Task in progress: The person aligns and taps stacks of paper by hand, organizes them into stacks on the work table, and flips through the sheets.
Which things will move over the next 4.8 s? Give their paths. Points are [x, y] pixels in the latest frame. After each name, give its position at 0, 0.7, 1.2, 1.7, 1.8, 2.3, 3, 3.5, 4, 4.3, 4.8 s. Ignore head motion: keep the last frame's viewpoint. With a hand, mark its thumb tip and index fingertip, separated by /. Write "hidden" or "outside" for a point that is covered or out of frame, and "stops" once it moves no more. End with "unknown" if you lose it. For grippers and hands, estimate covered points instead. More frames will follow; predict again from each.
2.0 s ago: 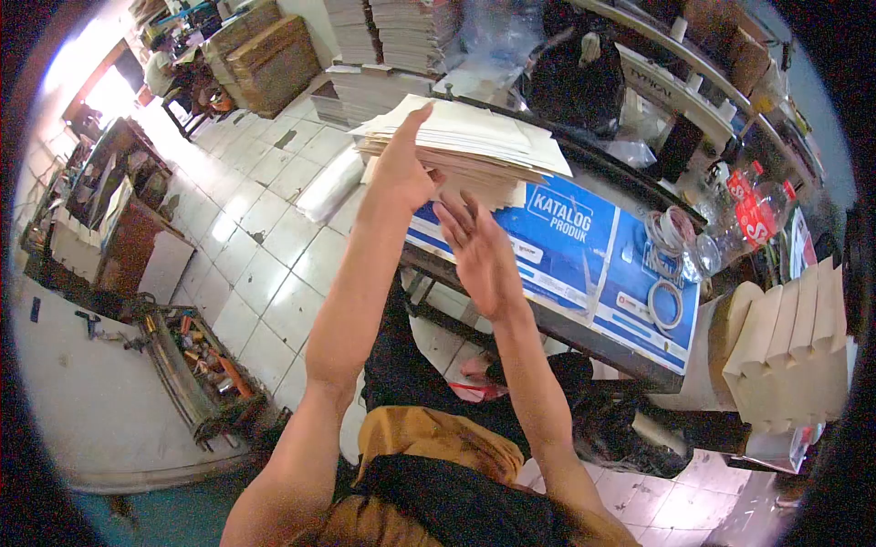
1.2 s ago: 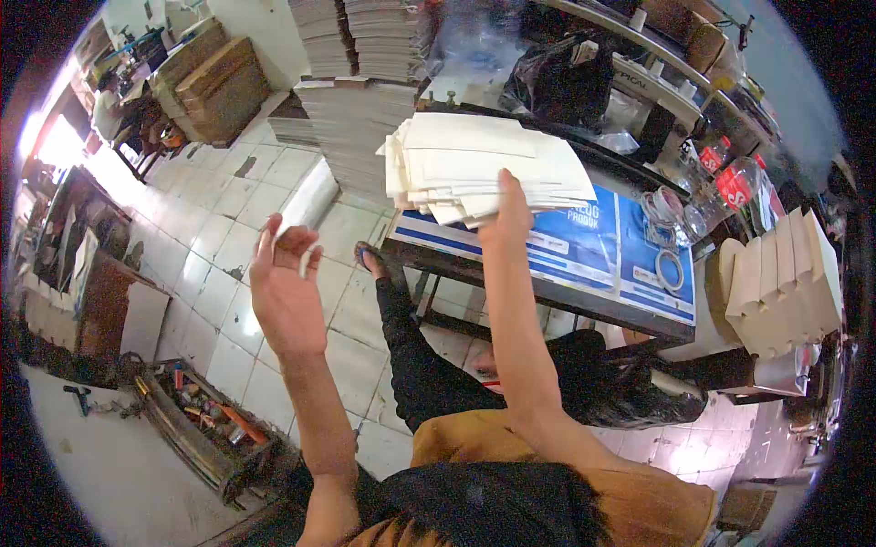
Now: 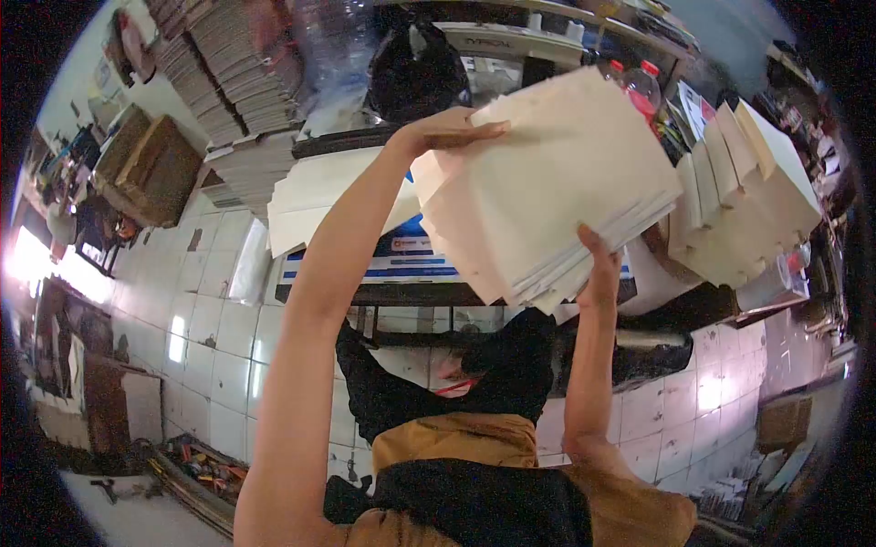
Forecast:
thick stack of cream paper sheets: [545, 185] [518, 180] [516, 176] [518, 176] [520, 174] [530, 182] [525, 183] stops
left hand: [506, 134]/[487, 125] [473, 182]/[461, 159] [481, 173]/[464, 138] [483, 196]/[460, 152] [501, 195]/[472, 156] [518, 185]/[457, 111] [505, 201]/[476, 142] [502, 192]/[455, 117] [507, 200]/[455, 114] [497, 205]/[457, 128] [496, 201]/[444, 133]
right hand: [585, 229]/[589, 214] [560, 226]/[584, 179] [575, 210]/[588, 174] [595, 213]/[586, 191] [579, 204]/[578, 178] [641, 181]/[604, 133] [629, 178]/[593, 147] [635, 165]/[590, 129] [625, 171]/[575, 147] [618, 155]/[572, 138] [618, 153]/[567, 138]

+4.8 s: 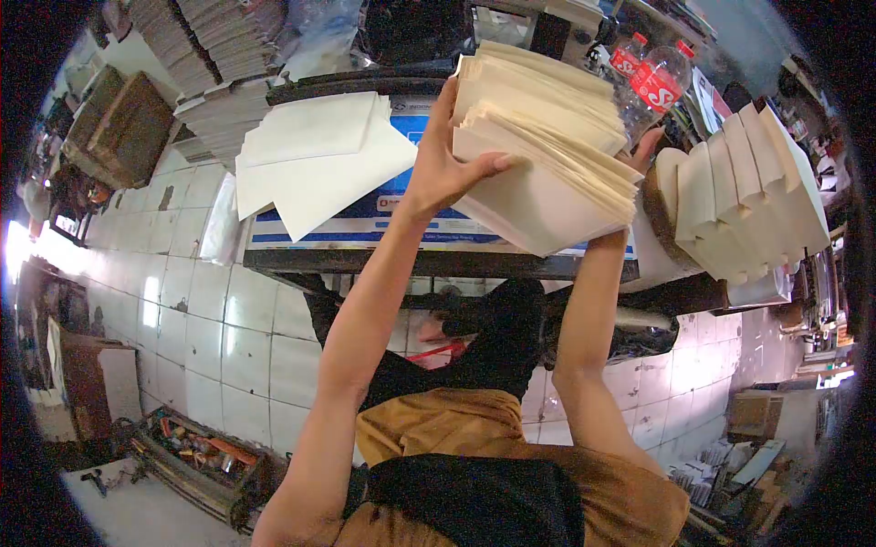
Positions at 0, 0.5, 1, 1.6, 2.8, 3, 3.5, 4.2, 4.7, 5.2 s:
thick stack of cream paper sheets: [542, 148] [543, 152] [521, 156] [499, 167] [488, 155] [485, 157] stops
left hand: [519, 167]/[455, 78] [512, 188]/[453, 94] [509, 154]/[466, 98] [453, 74]/[459, 82] [381, 55]/[402, 77] [384, 74]/[400, 88] [389, 65]/[390, 78] [184, 90]/[180, 95] [388, 57]/[397, 69] [387, 60]/[392, 90]
right hand: [653, 132]/[594, 104] [657, 115]/[601, 73] [548, 193]/[536, 88] [541, 181]/[538, 80] [540, 160]/[545, 94] [540, 159]/[543, 95] [513, 151]/[499, 81] stops

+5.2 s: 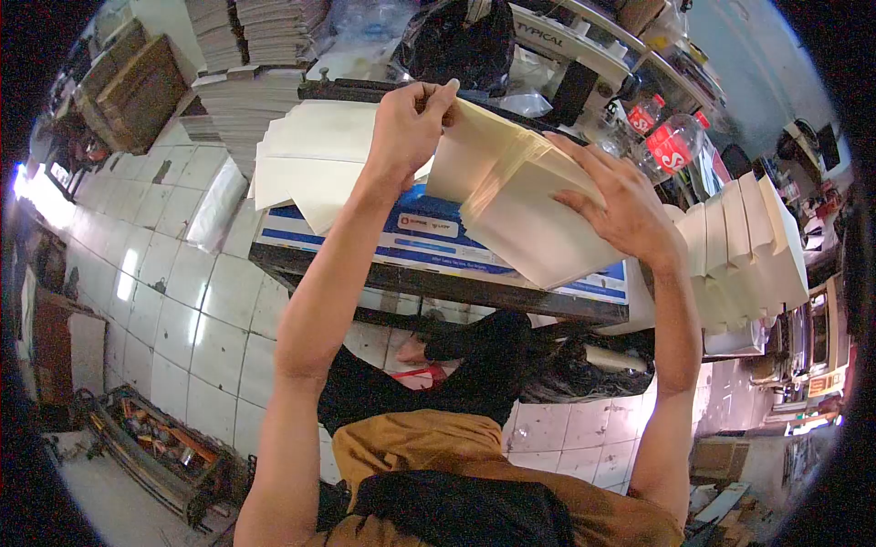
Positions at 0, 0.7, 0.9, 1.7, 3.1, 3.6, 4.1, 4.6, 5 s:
thick stack of cream paper sheets: [527, 198] [537, 203] [562, 211] [556, 185] [536, 203] [535, 216] [537, 209] [534, 207] [535, 214]
left hand: [457, 85]/[452, 115] [455, 155]/[426, 97] [547, 235]/[529, 133] [538, 163]/[520, 142] [511, 234]/[473, 165] [503, 237]/[458, 177] [509, 242]/[460, 164] [523, 214]/[496, 164] [510, 221]/[479, 171]
right hand: [562, 195]/[558, 135] [570, 204]/[570, 127] [568, 210]/[577, 120] [590, 255]/[594, 187] [545, 150]/[606, 70] [478, 153]/[474, 53] [460, 125]/[448, 38] [533, 177]/[537, 90] [481, 170]/[490, 57]

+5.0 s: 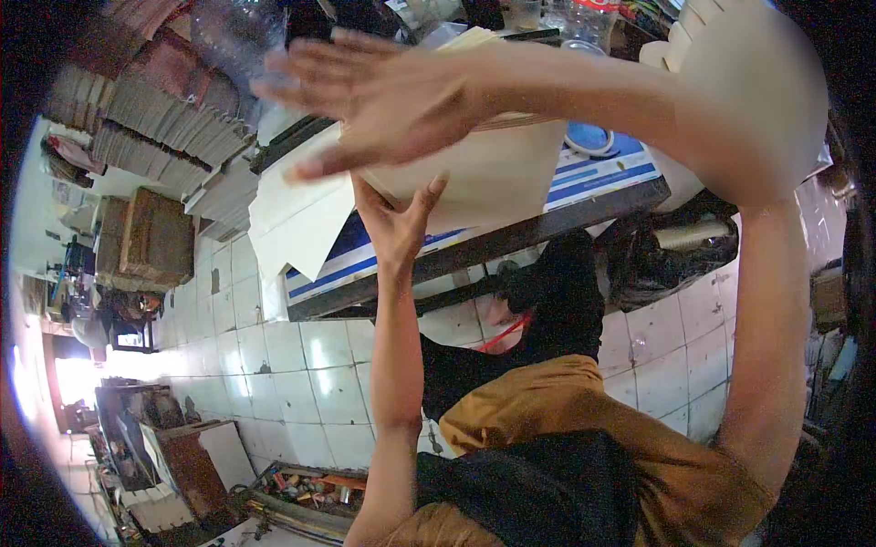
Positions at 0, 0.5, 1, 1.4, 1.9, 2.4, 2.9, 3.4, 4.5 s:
thick stack of cream paper sheets: [465, 153] [458, 148] [461, 136] [469, 140] [465, 124] [465, 123] [480, 119] [496, 127] [483, 128]
left hand: [439, 178]/[386, 151] [437, 174]/[388, 153] [447, 173]/[403, 156] [445, 172]/[387, 149] [444, 168]/[410, 154] [444, 179]/[392, 158] [445, 173]/[384, 155] [479, 169]/[374, 110] [363, 243]/[356, 232]
right hand: [312, 192]/[271, 86] [378, 110]/[315, 59] [369, 114]/[303, 48] [280, 158]/[250, 70] [528, 4]/outside [551, 76]/[503, 57] [567, 81]/[522, 66] [608, 122]/[560, 92] [541, 142]/[508, 62]

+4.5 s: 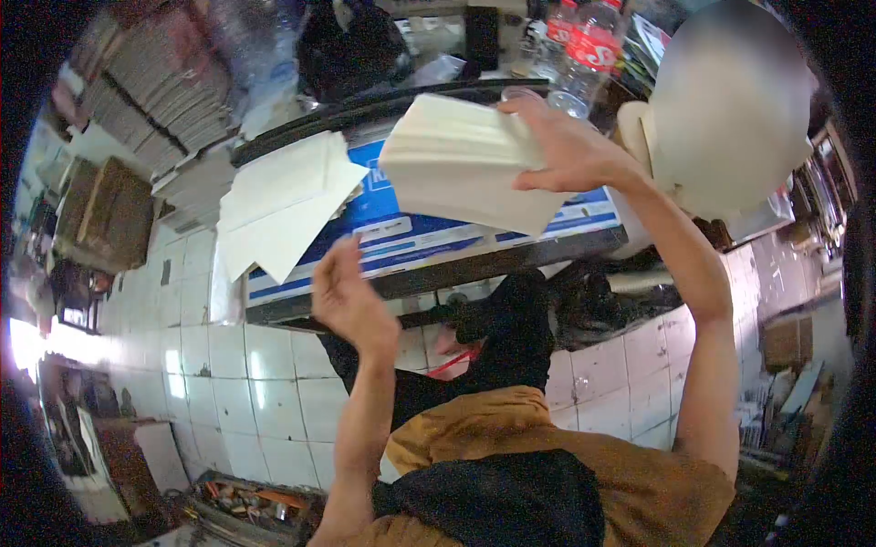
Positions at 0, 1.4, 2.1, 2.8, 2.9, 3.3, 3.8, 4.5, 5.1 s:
thick stack of cream paper sheets: [474, 161] [515, 158] [513, 161] [522, 159] [515, 159] stops
left hand: [344, 251]/[338, 240] [522, 215]/[536, 157] [520, 207]/[524, 163] [534, 221]/[538, 154] [539, 218]/[537, 144] [528, 227]/[529, 148] [528, 223]/[532, 149] [530, 219]/[534, 141] [532, 215]/[525, 142]
right hand: [523, 181]/[507, 106] [540, 226]/[579, 153] [540, 229]/[581, 154] unknown

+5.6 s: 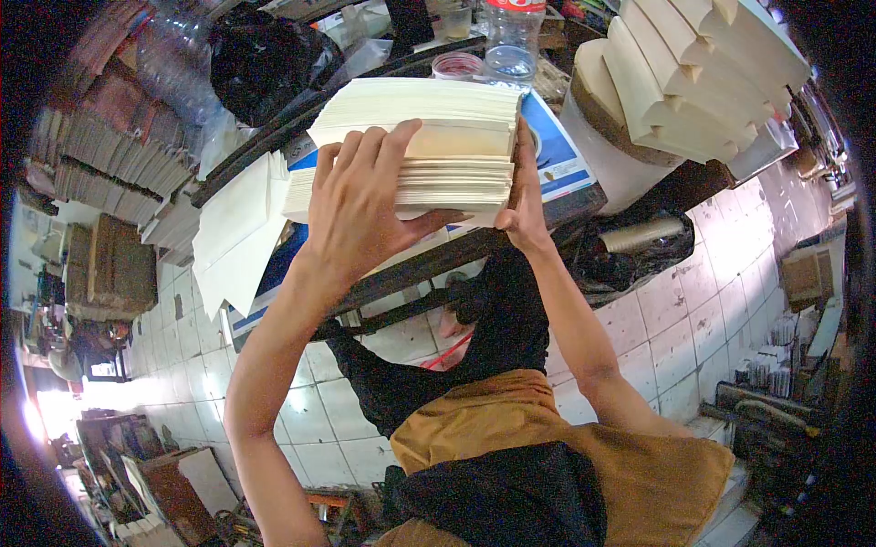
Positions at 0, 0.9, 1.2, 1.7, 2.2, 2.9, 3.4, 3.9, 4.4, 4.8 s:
thick stack of cream paper sheets: [413, 148] [412, 149] [412, 152] [421, 164] [398, 161] [388, 170] [379, 183] [399, 180] [396, 183] [377, 197]
left hand: [451, 213]/[415, 134] [441, 218]/[420, 158] [438, 222]/[428, 168] [399, 218]/[409, 89] [392, 222]/[366, 110] [394, 225]/[362, 117] [368, 221]/[344, 129] [362, 210]/[347, 129] [352, 225]/[344, 142] [315, 251]/[314, 171]
right hand: [505, 230]/[522, 115] [503, 227]/[522, 115] [503, 234]/[521, 114] [462, 215]/[487, 144] [473, 209]/[525, 80] [473, 321]/[442, 178] [431, 219]/[397, 116] [461, 193]/[444, 108] [482, 178]/[453, 115] [493, 190]/[449, 123]

